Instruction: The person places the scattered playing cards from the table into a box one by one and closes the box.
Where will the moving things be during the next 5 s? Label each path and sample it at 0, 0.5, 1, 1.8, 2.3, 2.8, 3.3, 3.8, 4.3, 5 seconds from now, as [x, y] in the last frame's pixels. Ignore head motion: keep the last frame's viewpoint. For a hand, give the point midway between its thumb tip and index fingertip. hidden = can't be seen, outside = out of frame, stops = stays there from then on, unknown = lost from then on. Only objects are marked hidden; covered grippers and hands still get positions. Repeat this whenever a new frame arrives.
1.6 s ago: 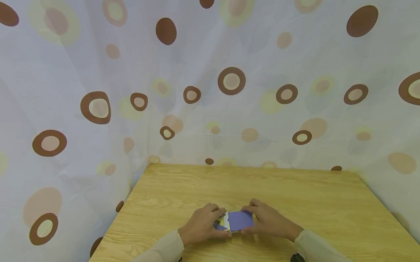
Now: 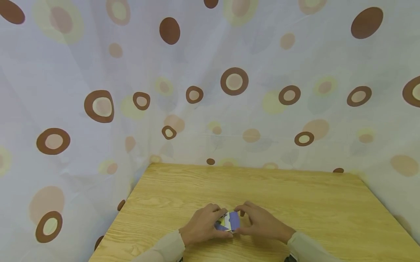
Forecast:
left hand: [234, 219] [234, 219] [234, 220] [228, 207] [227, 201] [229, 204] [228, 205] stops
right hand: [238, 216] [236, 218] [236, 224] [236, 211] [237, 206] [238, 206] [244, 204] [242, 203] [240, 207] [241, 202]

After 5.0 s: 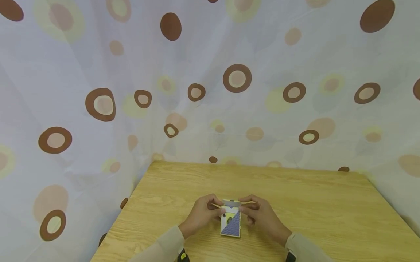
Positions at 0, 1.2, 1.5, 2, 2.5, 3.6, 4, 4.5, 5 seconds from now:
blue, white and yellow card box: [230, 221] [231, 221] [231, 221] [231, 221] [232, 222] [233, 220] [236, 216] [240, 210] [244, 208]
left hand: [229, 205] [229, 205] [228, 201] [229, 199] [230, 204] [233, 205] [237, 212] [241, 206] [244, 204]
right hand: [243, 201] [241, 201] [240, 201] [240, 200] [240, 205] [240, 215] [243, 211] [246, 206] [249, 204]

